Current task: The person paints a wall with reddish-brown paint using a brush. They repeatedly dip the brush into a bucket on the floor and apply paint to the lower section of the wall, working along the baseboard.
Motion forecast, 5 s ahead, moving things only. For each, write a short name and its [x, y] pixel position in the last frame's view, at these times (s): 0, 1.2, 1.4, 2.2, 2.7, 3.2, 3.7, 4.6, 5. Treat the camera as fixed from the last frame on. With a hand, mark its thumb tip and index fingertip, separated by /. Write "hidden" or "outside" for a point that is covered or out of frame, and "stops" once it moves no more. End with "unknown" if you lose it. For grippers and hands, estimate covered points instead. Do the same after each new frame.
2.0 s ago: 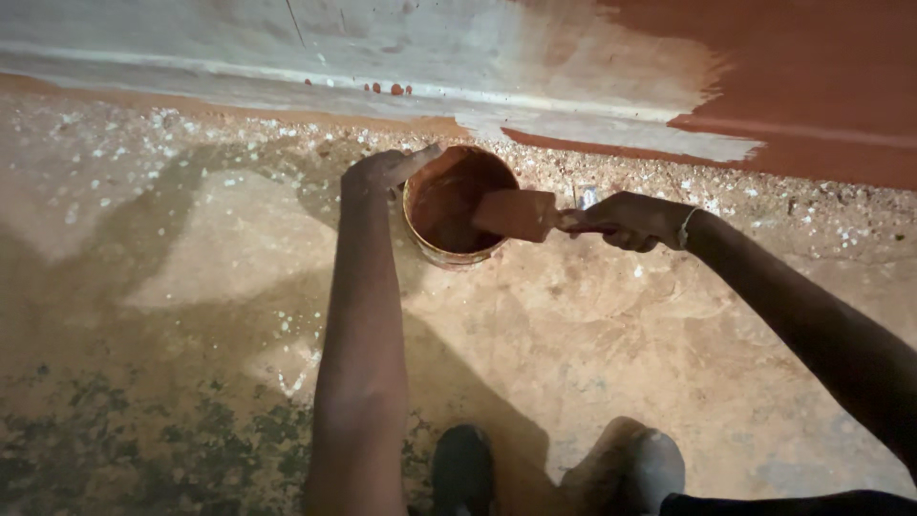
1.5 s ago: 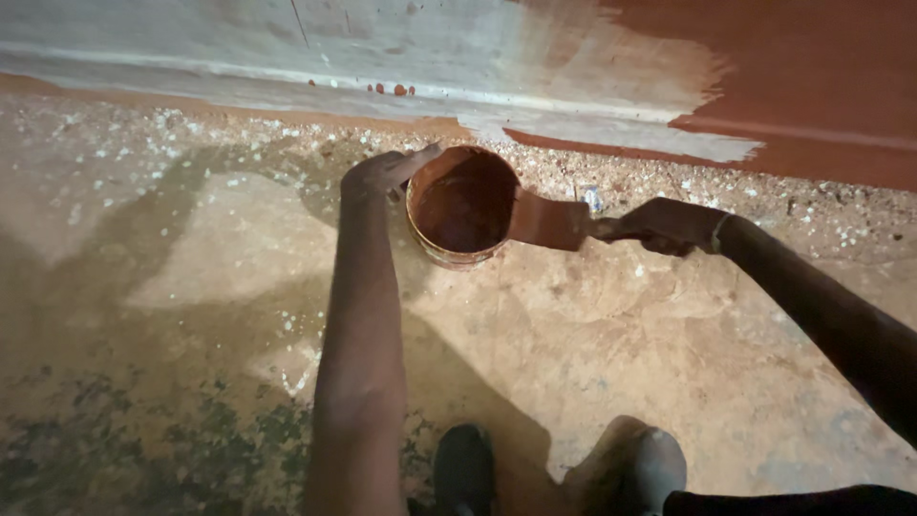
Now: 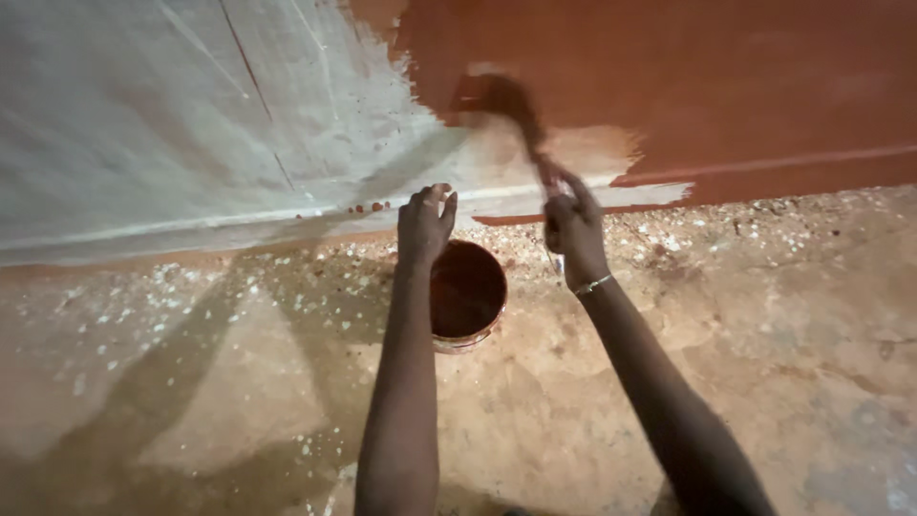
flat paintbrush with reddish-brown bristles: [532, 138] [400, 176] [564, 130] [602, 161] [535, 154] [411, 181] [453, 169] [562, 156] [565, 156]
left hand: [454, 197]/[447, 191] [454, 204]/[452, 196] [452, 204]/[446, 196] [449, 207]/[443, 197] [451, 212]/[444, 203] [431, 218]/[421, 210] [444, 210]/[438, 203] [461, 211]/[454, 203] [479, 217]/[471, 205]
right hand: [551, 205]/[552, 176] [449, 227]/[442, 195] [555, 177]/[565, 160] [577, 193]/[589, 184] [532, 207]/[538, 176] [448, 225]/[445, 199] [472, 215]/[473, 197] [575, 202]/[575, 186] [571, 203]/[575, 192]

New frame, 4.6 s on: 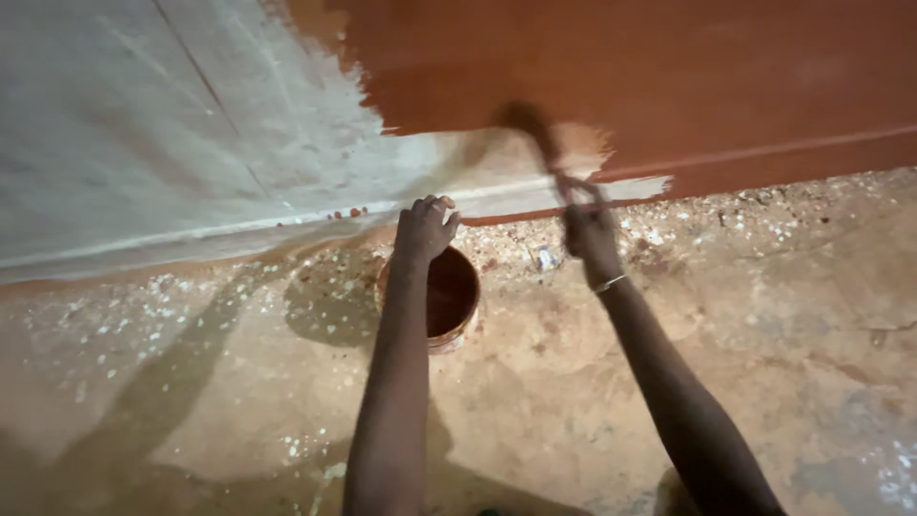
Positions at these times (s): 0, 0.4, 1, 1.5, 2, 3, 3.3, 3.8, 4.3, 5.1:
flat paintbrush with reddish-brown bristles: [552, 158] [556, 157] [575, 130] [613, 123] [491, 121] [372, 133] [538, 95] [501, 79] [407, 71] [636, 82]
left hand: [456, 216]/[449, 207] [474, 220]/[465, 208] [477, 211]/[470, 199] [479, 200]/[474, 187] [453, 209]/[447, 198] [452, 187]/[444, 156] [447, 186]/[432, 148] [445, 190]/[429, 150] [444, 193]/[432, 157] [468, 185]/[453, 145]
right hand: [567, 205]/[567, 187] [563, 206]/[569, 193] [570, 187]/[575, 144] [587, 170]/[602, 157] [492, 172]/[498, 146] [413, 182]/[409, 157] [506, 145]/[527, 126] [484, 131]/[484, 130] [422, 132]/[424, 123] [597, 126]/[624, 111]

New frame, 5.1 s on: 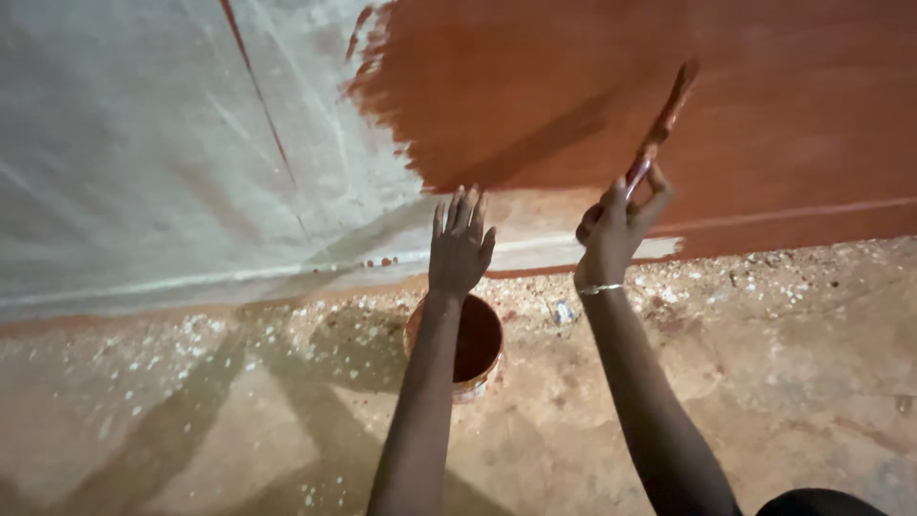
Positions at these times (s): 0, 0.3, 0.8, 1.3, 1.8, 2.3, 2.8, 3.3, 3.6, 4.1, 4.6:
flat paintbrush with reddish-brown bristles: [653, 140] [443, 170] [595, 158] [690, 188] [706, 190] [576, 227] [516, 221] [539, 208] [476, 205] [418, 229] [494, 194]
left hand: [495, 228]/[483, 192] [498, 230]/[505, 206] [522, 238]/[517, 203] [527, 250]/[523, 220] [546, 251]/[546, 219] [533, 267]/[531, 243] [503, 280]/[499, 255] [458, 270]/[454, 247] [446, 271]/[441, 248] [456, 270]/[450, 248] [467, 258]/[466, 238]
right hand: [619, 178]/[642, 165] [496, 213]/[490, 187] [593, 202]/[596, 194] [668, 212]/[675, 206] [703, 222]/[706, 214] [612, 263]/[612, 244] [540, 258]/[537, 241] [531, 247]/[534, 225] [496, 252]/[501, 237] [464, 266]/[462, 250] [510, 243]/[502, 211]

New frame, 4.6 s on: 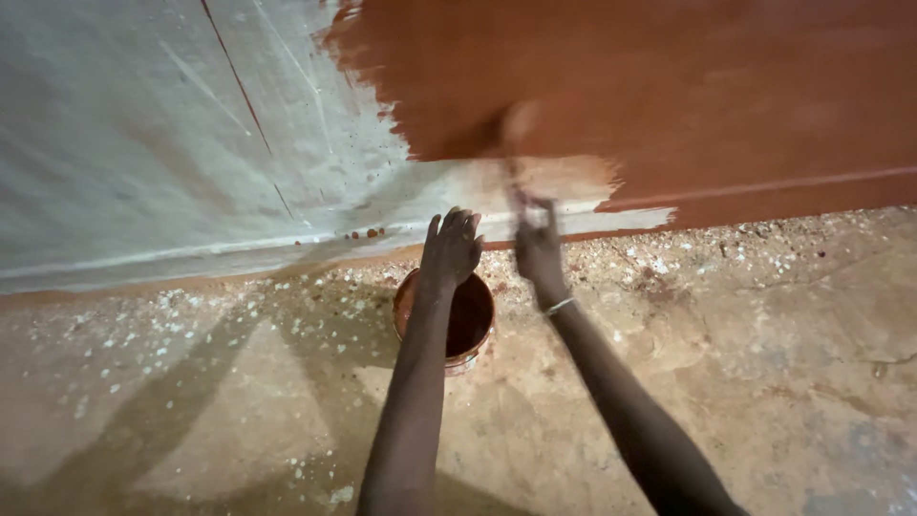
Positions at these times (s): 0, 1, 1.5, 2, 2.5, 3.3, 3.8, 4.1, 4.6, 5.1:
flat paintbrush with reddish-brown bristles: [513, 171] [563, 178] [570, 192] [719, 156] [768, 149] [771, 115] [708, 104] [686, 97] [889, 126] [726, 148]
left hand: [478, 237]/[476, 217] [500, 239]/[496, 220] [524, 251]/[524, 227] [569, 251]/[566, 226] [602, 215]/[600, 180] [610, 217]/[618, 179] [605, 213]/[605, 175] [614, 214]/[620, 178] [638, 217]/[646, 182] [626, 231]/[633, 202]
right hand: [528, 221]/[521, 188] [589, 223]/[588, 210] [611, 229]/[607, 213] [705, 194]/[712, 188] [752, 178]/[754, 171] [743, 150]/[751, 144] [694, 157]/[702, 146] [691, 147]/[696, 134] [861, 153]/[862, 152] [743, 187]/[741, 181]

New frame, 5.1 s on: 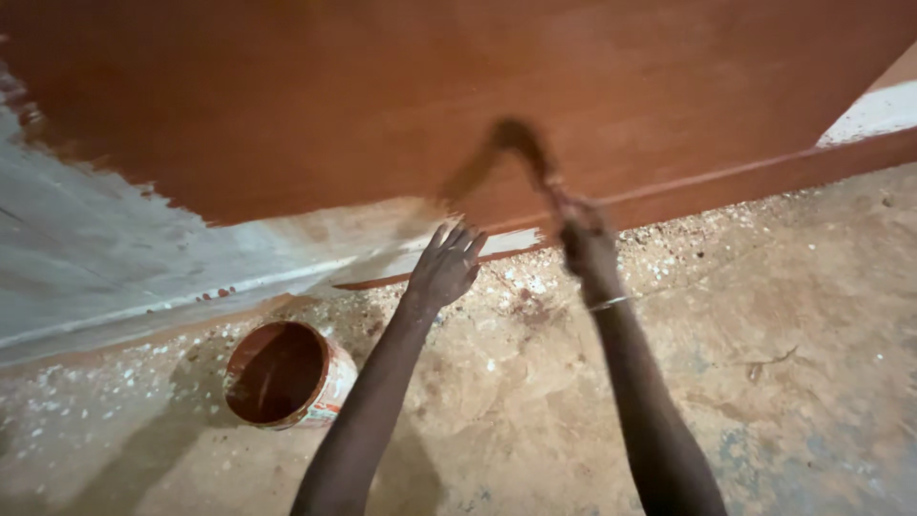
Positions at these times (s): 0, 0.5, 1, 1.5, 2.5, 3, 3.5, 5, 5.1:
flat paintbrush with reddish-brown bristles: [546, 176] [449, 239] [489, 208] [554, 207] [471, 240] [698, 177] [688, 166] [540, 136] [455, 157]
left hand: [475, 266]/[481, 234] [459, 292]/[469, 257] [448, 288]/[450, 250] [449, 287]/[448, 249] [459, 285]/[462, 252] [497, 262]/[503, 227] [503, 265]/[509, 230] [485, 241]/[487, 201] [487, 244]/[489, 205]
right hand: [565, 219]/[568, 210] [491, 265]/[491, 252] [502, 246]/[506, 237] [534, 234]/[542, 232] [520, 272]/[518, 253] [686, 213]/[700, 209] [669, 202]/[681, 194] [544, 188]/[556, 174] [491, 212]/[495, 189]

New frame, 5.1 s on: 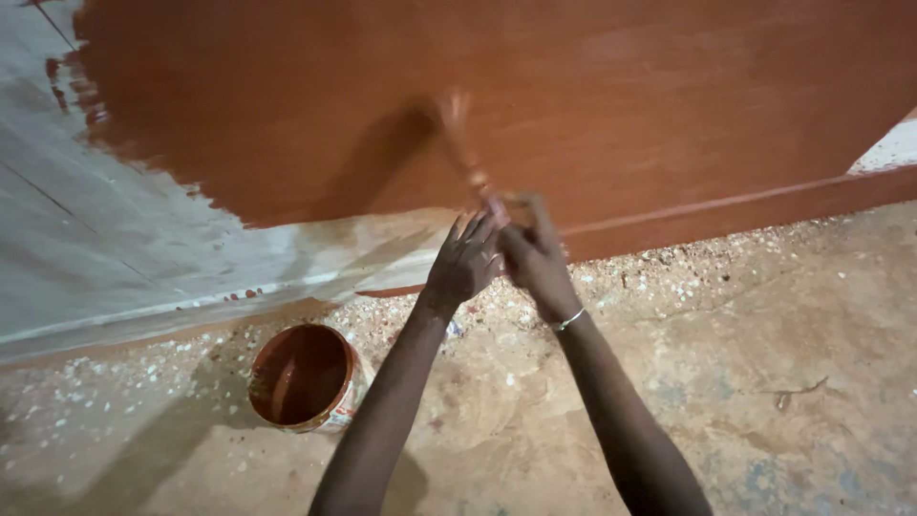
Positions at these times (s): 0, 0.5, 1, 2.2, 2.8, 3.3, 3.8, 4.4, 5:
flat paintbrush with reddish-brown bristles: [474, 172] [724, 145] [639, 141] [559, 222] [484, 247] [520, 218] [560, 230] [569, 224] [628, 198]
left hand: [501, 258]/[505, 219] [502, 262]/[505, 225] [506, 261]/[511, 222] [533, 272]/[540, 237] [494, 299]/[505, 265] [450, 291]/[452, 253] [430, 295]/[432, 258] [421, 299]/[421, 263] [440, 295]/[442, 258]
right hand: [509, 227]/[513, 205] [704, 173]/[712, 174] [647, 194]/[650, 178] [614, 254]/[605, 235] [533, 281]/[528, 261] [536, 261]/[541, 248] [544, 267]/[551, 257] [542, 258]/[554, 250] [623, 234]/[634, 226]

